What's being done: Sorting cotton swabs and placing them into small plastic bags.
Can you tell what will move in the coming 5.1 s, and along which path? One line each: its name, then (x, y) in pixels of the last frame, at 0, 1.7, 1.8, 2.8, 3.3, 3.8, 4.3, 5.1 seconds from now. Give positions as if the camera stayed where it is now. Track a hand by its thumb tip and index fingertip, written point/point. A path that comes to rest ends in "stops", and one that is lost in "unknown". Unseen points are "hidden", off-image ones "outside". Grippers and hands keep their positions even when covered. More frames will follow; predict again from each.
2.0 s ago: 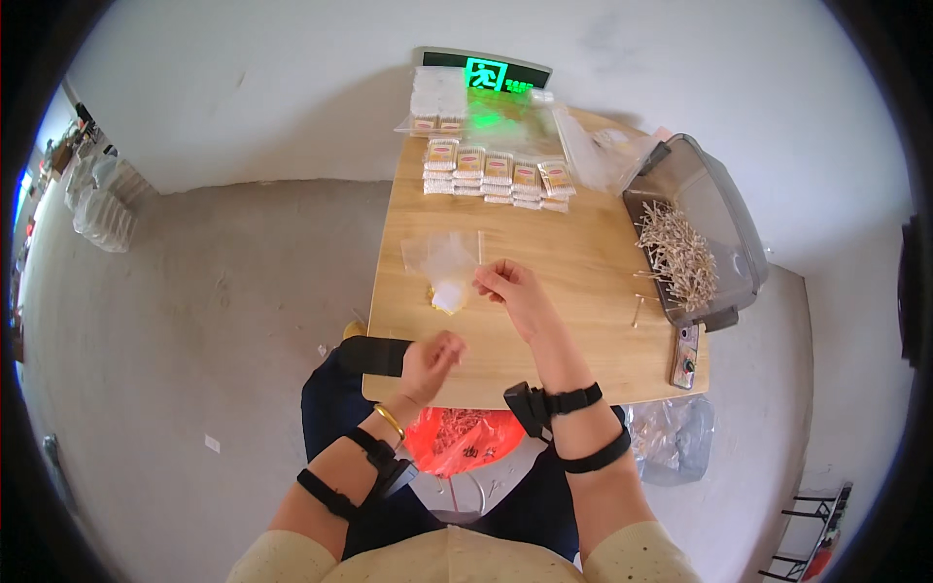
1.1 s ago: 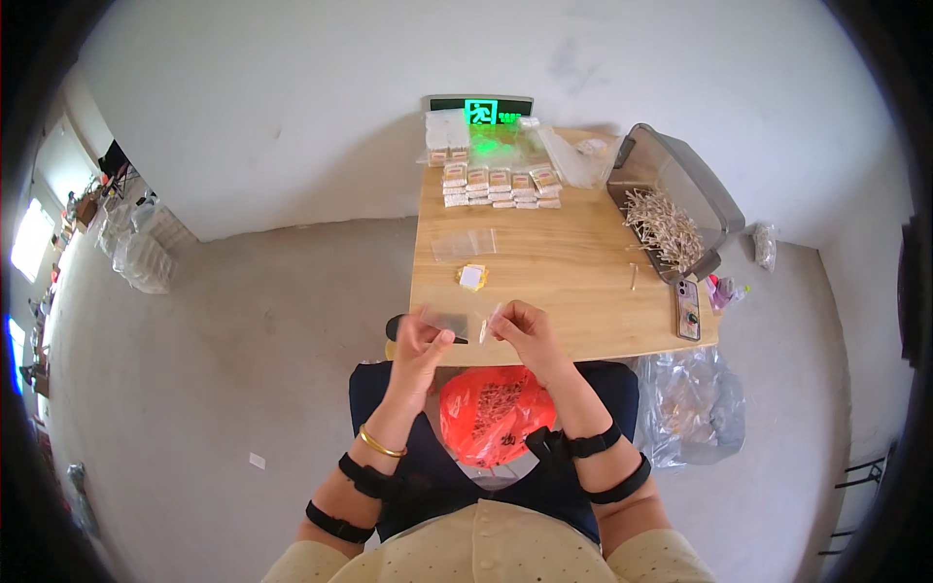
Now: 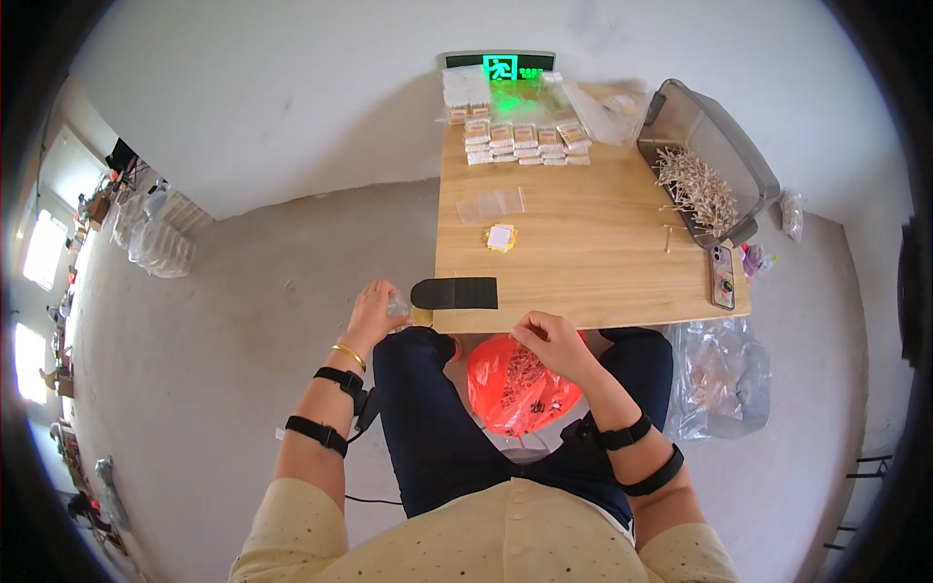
small clear plastic bag: (398, 306) (427, 295) stops
bunch of cotton swabs: hidden hidden hidden hidden (713, 212) (644, 224) (612, 225) (612, 225)
single cotton swab: (668, 239) (668, 239) (668, 239) (668, 239) (668, 239) (662, 260) (655, 280) (584, 275)
left hand: (409, 319)/(394, 293) (431, 300)/(426, 294) (433, 301)/(428, 296) (547, 313)/(551, 282) (543, 318)/(550, 286) stops
right hand: (514, 330)/(518, 336) (525, 343)/(527, 349) (525, 343)/(528, 349) (674, 249)/(681, 236) (704, 220)/(707, 209) (640, 228)/(636, 219) (663, 280)/(667, 258) (591, 279)/(591, 272)

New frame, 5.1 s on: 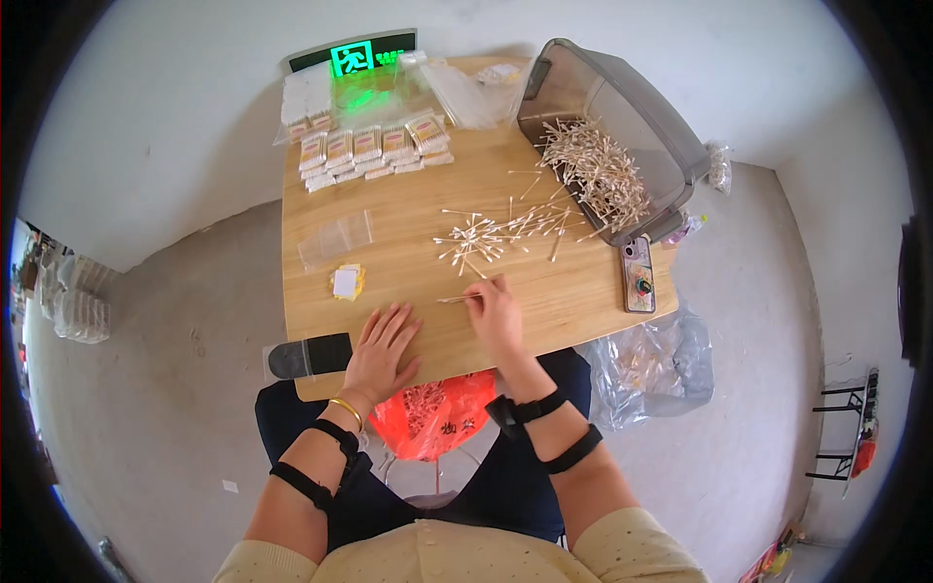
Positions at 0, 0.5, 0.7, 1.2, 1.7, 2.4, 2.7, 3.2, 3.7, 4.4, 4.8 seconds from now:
bunch of cotton swabs: (483, 236) (478, 234) (479, 236) (472, 251) (464, 259) (448, 281) (439, 291) (439, 301) (440, 305) (435, 301) (447, 300)
left hand: (416, 361)/(418, 320) (426, 360)/(425, 316) (467, 347)/(449, 303) (458, 349)/(437, 297) (455, 302)/(448, 273) (441, 315)/(439, 280) (444, 310)/(429, 254) (417, 305)/(421, 267) (403, 293)/(408, 282) (433, 342)/(415, 294) (459, 333)/(435, 283)
right hand: (471, 300)/(469, 293) (467, 262)/(469, 245) (465, 265)/(467, 257) (474, 280)/(475, 268) (472, 274)/(481, 263) (456, 268)/(457, 263) (449, 281)/(446, 270) (447, 278)/(446, 271) (463, 274)/(465, 266) (459, 290)/(452, 277) (461, 273)/(454, 270)

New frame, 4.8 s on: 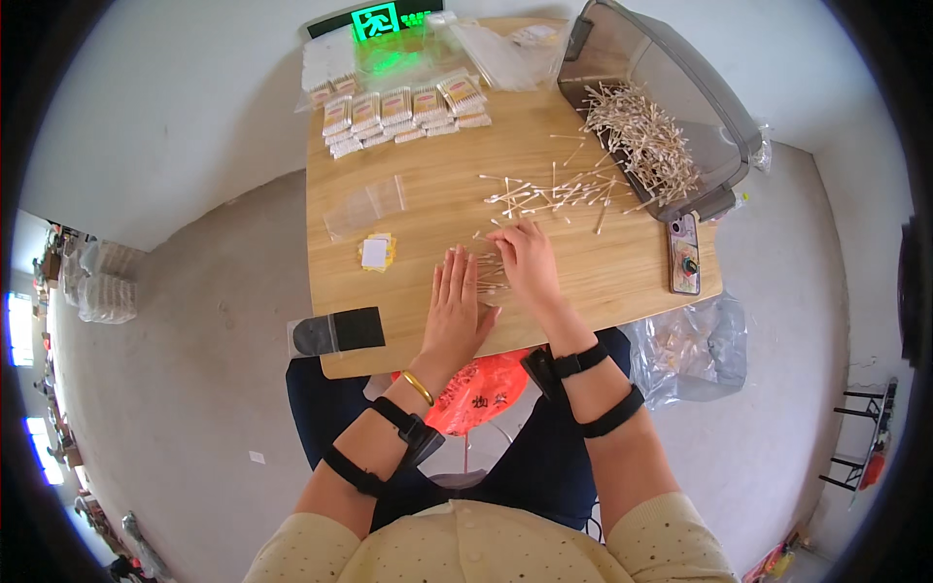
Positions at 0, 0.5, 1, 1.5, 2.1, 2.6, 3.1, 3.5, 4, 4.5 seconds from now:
left hand: (496, 307)/(471, 253) (467, 265)/(450, 239) (461, 249)/(452, 249) (467, 233)/(463, 232) (490, 301)/(469, 245) (486, 316)/(456, 261) (478, 337)/(462, 283) (478, 342)/(455, 291) (480, 362)/(455, 311) (495, 322)/(473, 269)
right hand: (500, 243)/(491, 240) (490, 241)/(485, 240) (490, 250)/(485, 249) (485, 255)/(479, 256) (529, 276)/(527, 257) (491, 259)/(483, 240) (515, 282)/(511, 271) (490, 316)/(494, 311) (487, 307)/(489, 304) (511, 293)/(512, 284)

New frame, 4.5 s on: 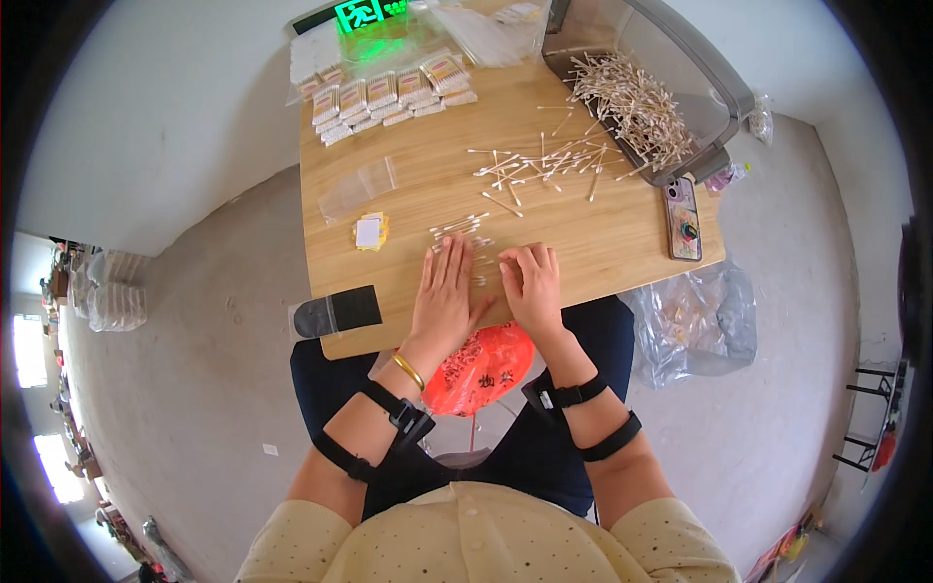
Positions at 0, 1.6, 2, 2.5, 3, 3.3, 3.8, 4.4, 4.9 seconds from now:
left hand: (492, 296)/(467, 244) (457, 295)/(418, 233) (462, 283)/(438, 216) (491, 286)/(467, 231) (474, 243)/(450, 192) (464, 253)/(445, 206) (454, 260)/(437, 220) (470, 226)/(457, 193) (462, 229)/(455, 196)
right hand: (506, 265)/(506, 256) (507, 240)/(500, 222) (508, 243)/(500, 224) (512, 240)/(504, 224) (512, 240)/(503, 224) (519, 225)/(523, 208) (528, 221)/(536, 219) (500, 221)/(503, 215) (503, 206)/(505, 199)

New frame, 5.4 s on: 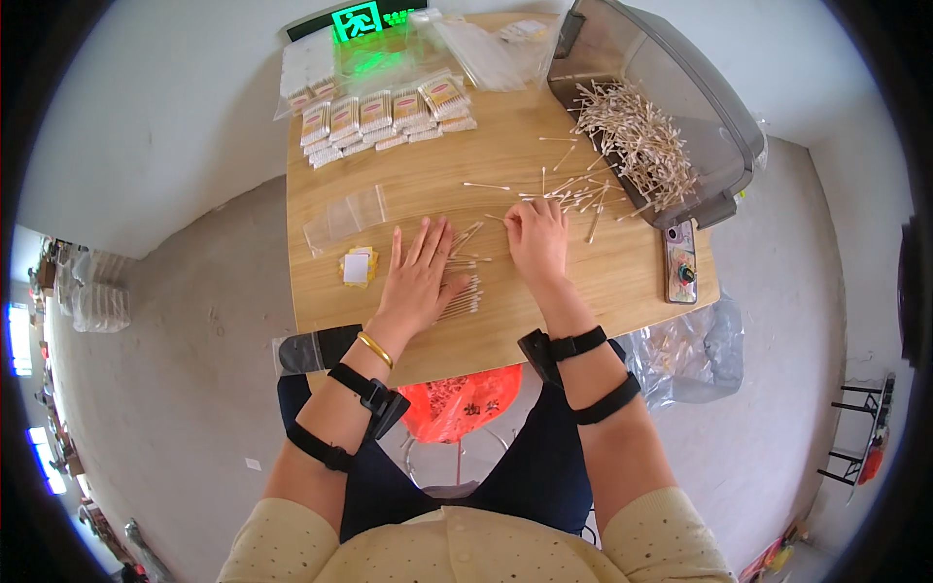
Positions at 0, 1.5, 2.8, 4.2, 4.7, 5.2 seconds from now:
left hand: (467, 278)/(448, 226) (431, 265)/(421, 237) (471, 310)/(450, 250) (462, 245)/(443, 201) (444, 273)/(420, 223) (438, 250)/(415, 209)
right hand: (510, 221)/(513, 221) (461, 240)/(464, 234) (497, 224)/(492, 221) (513, 224)/(506, 201) (502, 236)/(499, 212) (498, 194)/(502, 177)

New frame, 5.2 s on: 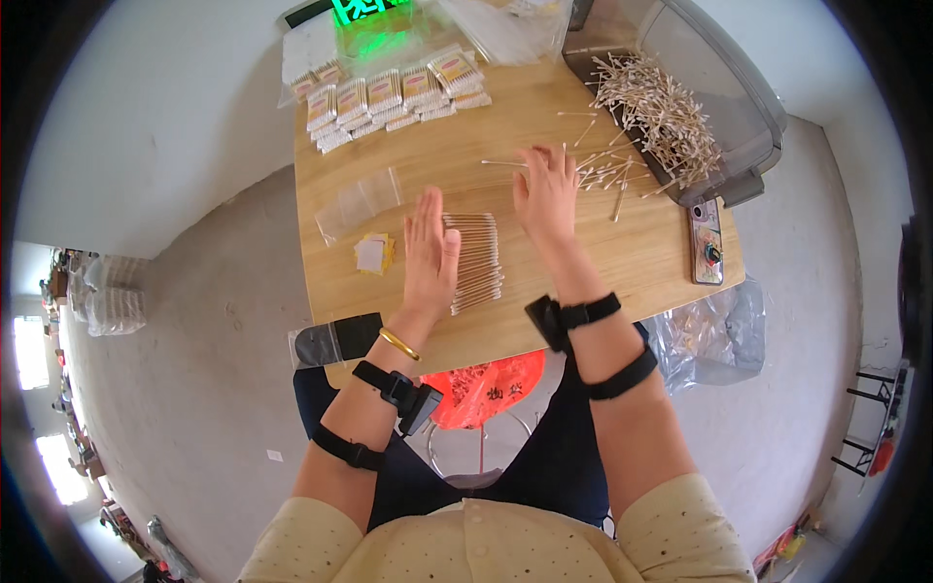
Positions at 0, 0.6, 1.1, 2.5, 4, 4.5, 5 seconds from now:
left hand: (458, 232)/(431, 191) (488, 253)/(466, 206) (483, 258)/(461, 209) (442, 277)/(413, 233) (451, 303)/(443, 267) stops
right hand: (518, 172)/(521, 154) (563, 209)/(568, 203) (495, 209)/(490, 206) (525, 270)/(525, 234) (485, 312)/(479, 290) (485, 299)/(479, 283) (487, 290)/(479, 273)

